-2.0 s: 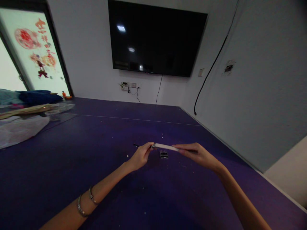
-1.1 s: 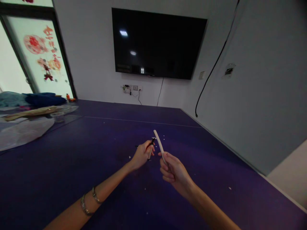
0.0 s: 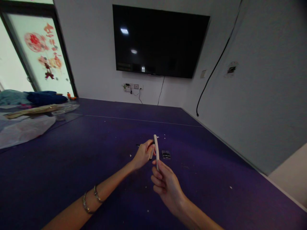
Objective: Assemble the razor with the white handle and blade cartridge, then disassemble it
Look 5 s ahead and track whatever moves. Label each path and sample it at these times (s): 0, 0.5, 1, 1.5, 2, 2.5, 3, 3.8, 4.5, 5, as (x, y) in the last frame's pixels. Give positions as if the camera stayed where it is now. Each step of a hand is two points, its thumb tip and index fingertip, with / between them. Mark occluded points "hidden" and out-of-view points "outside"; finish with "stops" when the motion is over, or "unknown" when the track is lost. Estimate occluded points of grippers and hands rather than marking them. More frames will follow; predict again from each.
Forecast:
black and silver razor handle: (152, 150) (153, 150) (153, 150) (154, 151) (153, 149) (151, 150) (151, 154) (153, 156) stops
long white-handled brush: (157, 151) (159, 150) (160, 153) (161, 152) (160, 155) (163, 133) (162, 142) (162, 144) (164, 144) (165, 144)
left hand: (154, 145)/(157, 147) (155, 146)/(157, 147) (155, 146)/(157, 148) (156, 147)/(158, 148) (155, 145)/(156, 148) (154, 145)/(154, 147) (153, 150)/(155, 153) (155, 153)/(156, 155) stops
right hand: (158, 160)/(154, 163) (159, 161)/(156, 164) (161, 161)/(157, 165) (162, 161)/(159, 164) (161, 166)/(156, 169) (166, 141)/(165, 142) (166, 143)/(165, 146) (165, 145)/(164, 148) (166, 145)/(166, 148) (168, 145)/(167, 147)

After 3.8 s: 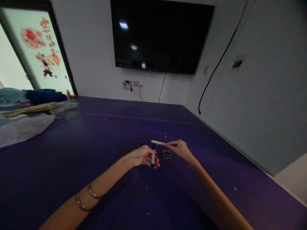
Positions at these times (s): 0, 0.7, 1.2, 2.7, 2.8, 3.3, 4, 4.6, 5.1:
black and silver razor handle: (153, 156) (153, 156) (153, 156) (149, 142) (149, 142) (150, 144) (151, 148) stops
long white-handled brush: (163, 144) (165, 144) (166, 144) (163, 166) (163, 168) stops
left hand: (156, 153)/(157, 155) (157, 151)/(157, 153) (158, 152)/(157, 154) (152, 138)/(153, 138) (153, 138)/(153, 138) (154, 140)/(154, 140) (155, 145)/(155, 145) stops
right hand: (166, 144)/(165, 147) (167, 144)/(167, 147) (169, 144)/(168, 147) (163, 158)/(163, 162) (162, 160)/(163, 163) (161, 161)/(162, 162) (169, 154)/(166, 153) (169, 151)/(167, 151) (170, 150)/(165, 148)

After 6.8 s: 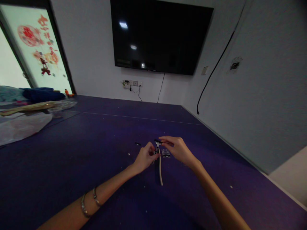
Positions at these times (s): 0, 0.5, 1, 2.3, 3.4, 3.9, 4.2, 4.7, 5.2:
black and silver razor handle: (156, 153) (156, 153) (156, 153) (152, 148) (153, 158) (151, 162) (151, 163) stops
dark blade cartridge: (158, 141) (158, 141) (158, 141) (156, 137) (155, 146) (154, 150) stops
left hand: (160, 154)/(153, 152) (161, 155)/(154, 153) (161, 154)/(155, 152) (155, 145)/(154, 145) (140, 127)/(143, 137) (136, 125)/(141, 135) (137, 128)/(140, 136) (136, 144)/(139, 142) (137, 144)/(138, 145)
right hand: (164, 144)/(158, 140) (164, 143)/(162, 141) (165, 142)/(165, 143) (165, 141)/(164, 139) (155, 158)/(159, 166) (154, 163)/(156, 169) (154, 161)/(157, 168) (167, 153)/(170, 158) (170, 149)/(171, 154)

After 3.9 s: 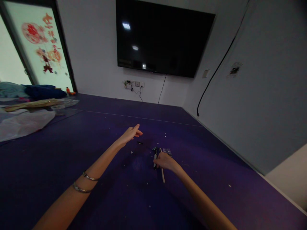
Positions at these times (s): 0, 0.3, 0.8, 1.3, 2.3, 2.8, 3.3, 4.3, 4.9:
dark blade cartridge: (140, 143) (140, 143) (140, 143) (140, 143) (158, 143) (166, 143) (167, 150) stops
left hand: (140, 124)/(143, 134) (141, 128)/(142, 135) (138, 143)/(141, 141) (139, 143)/(140, 144) (156, 144)/(157, 144) (166, 148)/(167, 142) (167, 156)/(167, 148) (166, 157)/(167, 152) (166, 157)/(167, 153)
right hand: (156, 162)/(158, 167) (156, 160)/(158, 166) (168, 152)/(171, 158) (171, 148)/(172, 154) (169, 146)/(166, 145) (172, 145)/(170, 145) (172, 149)/(170, 150) (170, 152)/(168, 153) (171, 151)/(167, 151)

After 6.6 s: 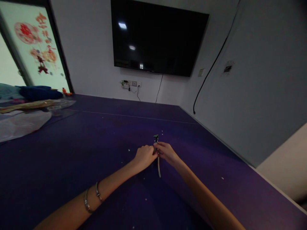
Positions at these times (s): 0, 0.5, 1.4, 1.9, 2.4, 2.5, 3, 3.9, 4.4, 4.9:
black and silver razor handle: (156, 147) (183, 150) (200, 159) stops
long white-handled brush: (158, 163) (159, 161) (158, 160) (172, 160) (191, 159) (201, 159) (210, 162) stops
clear cartridge tray: (165, 149) (165, 149) (165, 149) (165, 149) (165, 149) (165, 149) (164, 150) (168, 151) (179, 157) (211, 155)
dark blade cartridge: (156, 136) (179, 138) (193, 149) stops
dark blade cartridge: (164, 148) (164, 148) (164, 148) (164, 148) (164, 148) (164, 148) (164, 148) (169, 149) (179, 155) (210, 153)
left hand: (156, 152)/(153, 153) (161, 159)/(155, 160) (159, 159)/(156, 161) (171, 161)/(168, 161) (173, 156)/(169, 155) (168, 153)/(165, 152) (163, 153)/(163, 147) (168, 156)/(169, 145) (179, 164)/(179, 148) (167, 156)/(165, 148)
right hand: (154, 145)/(154, 144) (180, 147)/(180, 147) (197, 156)/(198, 158) (174, 149)/(173, 148) (188, 149)/(186, 151) (197, 150)/(194, 152) (205, 155)/(205, 157) (194, 152)/(191, 146) (183, 165)/(178, 153) (214, 159)/(208, 149)

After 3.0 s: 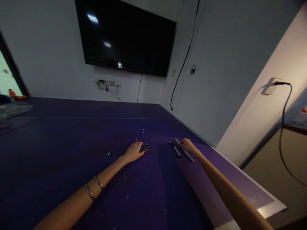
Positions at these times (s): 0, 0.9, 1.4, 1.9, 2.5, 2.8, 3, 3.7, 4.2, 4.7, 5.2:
clear cartridge tray: (145, 148) (149, 148) (158, 151) (185, 144) stops
dark blade cartridge: (145, 146) (149, 146) (158, 150) (184, 143) (185, 145) stops
left hand: (144, 151)/(144, 145) (149, 152)/(150, 143) (159, 158)/(158, 143) (148, 153)/(146, 146) (146, 154)/(146, 148) (146, 154)/(146, 149) (146, 154)/(146, 149) (146, 153)/(146, 150) (144, 151)/(145, 147) (115, 147)/(115, 144) (108, 151)/(107, 147)
right hand: (181, 145)/(181, 148) (171, 145)/(169, 140) (162, 158)/(157, 148) (187, 148)/(182, 140) (191, 150)/(184, 143) (189, 148)/(186, 143) (185, 149)/(185, 149) (184, 151)/(184, 152) (177, 144)/(177, 146) (152, 150)/(152, 144) (152, 152)/(152, 146)

